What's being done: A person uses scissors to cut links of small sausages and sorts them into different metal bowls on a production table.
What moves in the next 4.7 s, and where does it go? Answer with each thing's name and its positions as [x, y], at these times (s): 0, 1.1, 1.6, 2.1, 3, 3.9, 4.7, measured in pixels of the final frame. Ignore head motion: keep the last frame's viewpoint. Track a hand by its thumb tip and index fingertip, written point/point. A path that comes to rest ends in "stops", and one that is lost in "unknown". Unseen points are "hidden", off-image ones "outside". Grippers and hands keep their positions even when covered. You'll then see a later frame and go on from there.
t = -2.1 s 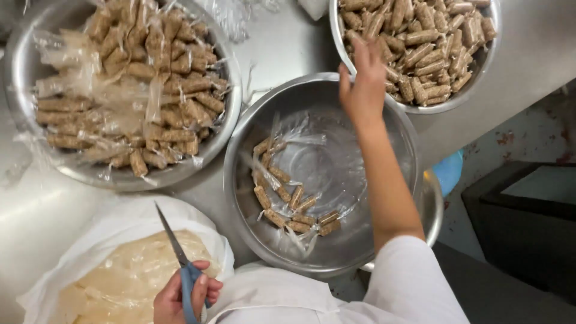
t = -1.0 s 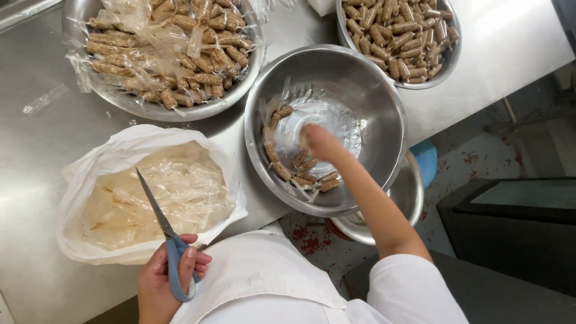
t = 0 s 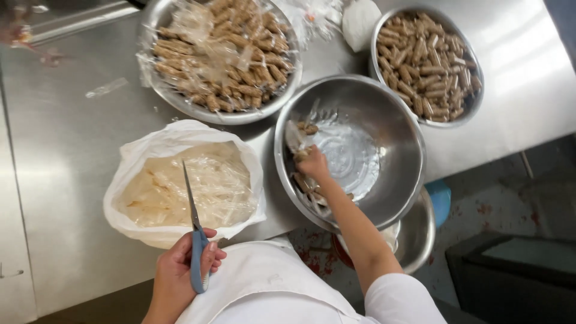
blue-handled scissors: [197, 230] [202, 249] [190, 254] [193, 250] [188, 245] [177, 253] [181, 244]
bunch of small wrapped sausages: [302, 157] [213, 195] [191, 208] [193, 206] [185, 214] [191, 199] [269, 170]
left hand: [214, 246]/[216, 239] [201, 278]/[194, 272] [197, 279]/[201, 281] [196, 279]/[190, 282] [189, 271]/[186, 268] [182, 282]/[183, 281] [186, 267]/[192, 251]
right hand: [302, 164]/[308, 153] [241, 202]/[236, 181] [217, 207]/[203, 185] [218, 205]/[204, 180] [222, 214]/[208, 194] [229, 202]/[219, 184] [272, 166]/[268, 151]

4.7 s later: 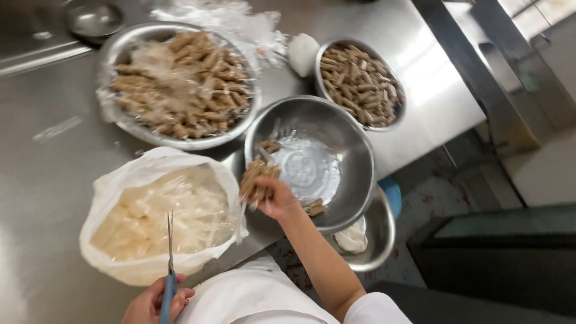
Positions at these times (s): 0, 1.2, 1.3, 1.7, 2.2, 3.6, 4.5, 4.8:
blue-handled scissors: [171, 275] [210, 258] [210, 259] [210, 257] [201, 249] [193, 260] [180, 242] [128, 227]
bunch of small wrapped sausages: [258, 181] [223, 174] [224, 174] [226, 173] [220, 180] [218, 183] [360, 81] hidden
left hand: [181, 297]/[184, 281] [221, 274]/[229, 281] [222, 275]/[229, 283] [222, 275]/[228, 277] [215, 263]/[220, 268] [207, 276]/[217, 277] [191, 250]/[203, 256] [154, 229]/[150, 223]
right hand: [255, 180]/[248, 169] [218, 168]/[213, 165] [220, 168]/[218, 165] [220, 165]/[223, 165] [209, 173]/[214, 172] [212, 173]/[217, 176] [360, 89]/[366, 85] [254, 136]/[254, 131]

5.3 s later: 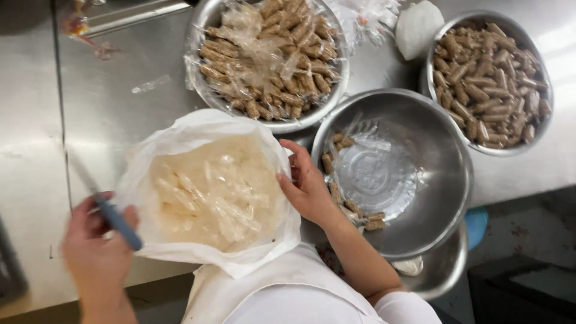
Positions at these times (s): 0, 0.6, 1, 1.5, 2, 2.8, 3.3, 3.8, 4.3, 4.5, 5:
blue-handled scissors: [101, 202] [120, 235] [183, 238] [222, 253] [339, 215] [309, 217] [296, 231] [248, 266] [212, 265] [210, 263] [206, 261]
bunch of small wrapped sausages: [332, 180] [330, 156] [337, 147] [345, 139] [352, 199] [382, 200] [354, 201] [311, 191] [267, 201] [259, 208] [257, 206]
left hand: [134, 210]/[110, 196] [150, 243]/[124, 225] [201, 251]/[180, 231] [234, 264]/[219, 247] [343, 231]/[339, 208] [320, 234]/[312, 213] [306, 249]/[303, 231] [247, 290]/[235, 297] [211, 295]/[207, 296] [212, 293]/[204, 293] [208, 290]/[202, 293]
right hand: [278, 173]/[280, 144] [324, 163]/[334, 145] [329, 155]/[339, 149] [344, 142]/[345, 135] [349, 185]/[353, 174] [377, 215]/[382, 196] [343, 212]/[356, 191] [304, 206]/[300, 178] [268, 220]/[260, 189] [261, 224]/[249, 190] [261, 222]/[249, 193]

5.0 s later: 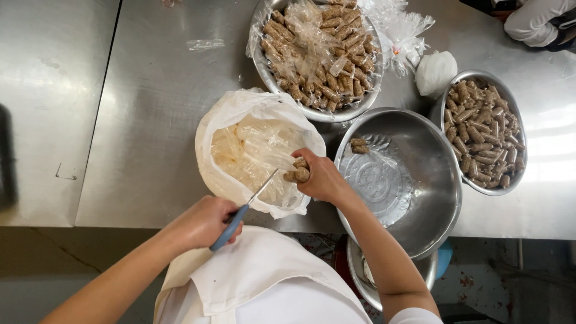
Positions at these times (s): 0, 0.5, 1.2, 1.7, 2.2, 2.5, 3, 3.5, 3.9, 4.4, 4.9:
blue-handled scissors: [247, 206] [247, 208] [295, 219] [286, 206] [286, 206] [286, 206] [282, 202] [280, 205] [281, 207] [278, 206] [275, 204]
bunch of small wrapped sausages: [299, 171] [291, 172] [329, 139] [322, 149] [323, 148] [323, 148] [322, 150] [321, 154] stops
left hand: [244, 233]/[236, 236] [241, 233]/[237, 232] [297, 244]/[294, 254] [292, 222]/[292, 233] [294, 227]/[294, 236] [294, 226]/[294, 235] [287, 218]/[288, 228] [286, 221]/[285, 231] [286, 228]/[289, 234] [284, 226]/[287, 233] [280, 223]/[283, 229]
right hand: [300, 186]/[294, 158] [297, 187]/[291, 164] [322, 133]/[327, 125] [315, 141]/[320, 135] [319, 139]/[324, 137] [318, 140]/[324, 137] [323, 141]/[321, 138] [323, 146]/[322, 142] [320, 148]/[319, 146] stops

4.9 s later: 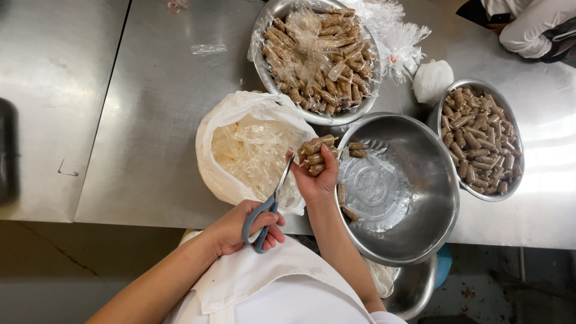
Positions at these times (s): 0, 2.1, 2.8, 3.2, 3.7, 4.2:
blue-handled scissors: [274, 198] [320, 164] [315, 173] [315, 182] [322, 192] [306, 200]
bunch of small wrapped sausages: [318, 154] [502, 142] hidden hidden hidden hidden
bunch of small wrapped sausages: [357, 149] [357, 149] [354, 158] [353, 169] [384, 173] [366, 182]
left hand: [278, 216]/[281, 224] [328, 175]/[326, 181] [324, 184]/[322, 188] [324, 195]/[321, 196] [330, 205]/[328, 207] [310, 220]/[311, 209]
right hand: [322, 144]/[321, 147] [483, 139]/[491, 132] [356, 163]/[357, 155] [356, 178]/[354, 174] [376, 179]/[377, 174] [357, 189]/[362, 182]

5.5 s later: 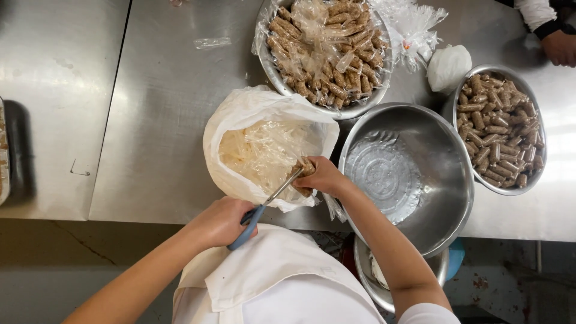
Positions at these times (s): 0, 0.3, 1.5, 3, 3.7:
blue-handled scissors: [262, 207] [257, 204] [288, 202] [283, 201] [280, 205]
bunch of small wrapped sausages: [303, 173] [298, 174] [331, 138] [328, 152] [387, 160]
left hand: [262, 230]/[250, 225] [255, 228]/[253, 230] [295, 222]/[294, 230] [290, 220]/[292, 227] [285, 219]/[285, 230]
right hand: [290, 189]/[294, 175] [290, 189]/[293, 175] [330, 128]/[330, 124] [328, 147]/[334, 141] [377, 153]/[386, 149]

